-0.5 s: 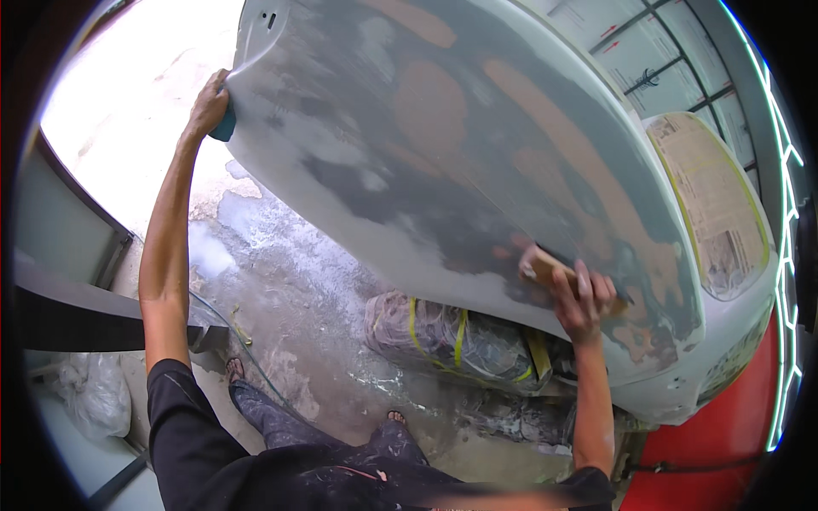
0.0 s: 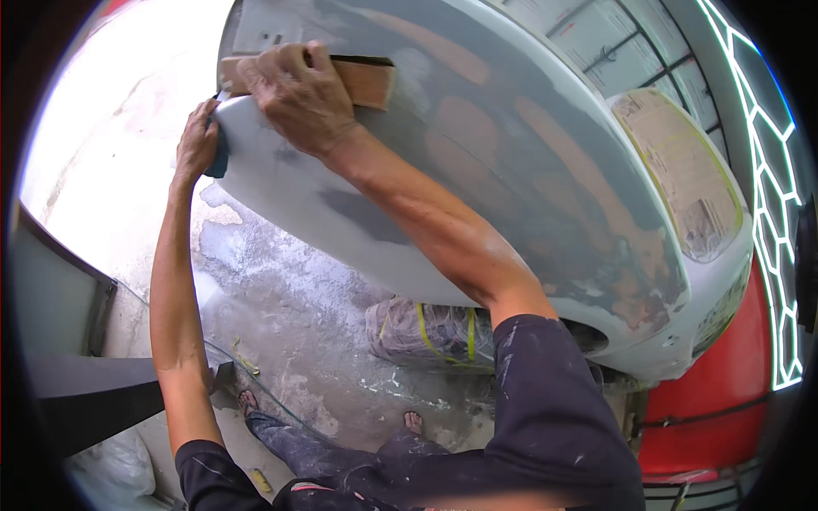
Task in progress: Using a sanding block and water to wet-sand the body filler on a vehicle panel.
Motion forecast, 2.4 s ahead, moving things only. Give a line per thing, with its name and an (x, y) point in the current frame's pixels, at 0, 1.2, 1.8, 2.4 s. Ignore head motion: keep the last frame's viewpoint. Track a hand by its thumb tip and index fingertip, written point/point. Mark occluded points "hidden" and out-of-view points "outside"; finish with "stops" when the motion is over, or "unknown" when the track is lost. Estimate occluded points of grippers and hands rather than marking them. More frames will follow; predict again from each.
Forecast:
wooden sanding block: (311, 79) (489, 271) (482, 268) (400, 373)
teal sponge: (219, 156) (465, 72) (420, 75) (374, 358)
left hand: (208, 120)/(213, 101) (461, 80)/(500, 47) (447, 88)/(429, 71) (396, 375)/(404, 364)
right hand: (261, 91)/(249, 65) (481, 289)/(504, 271) (466, 285)/(500, 273) (382, 385)/(411, 379)

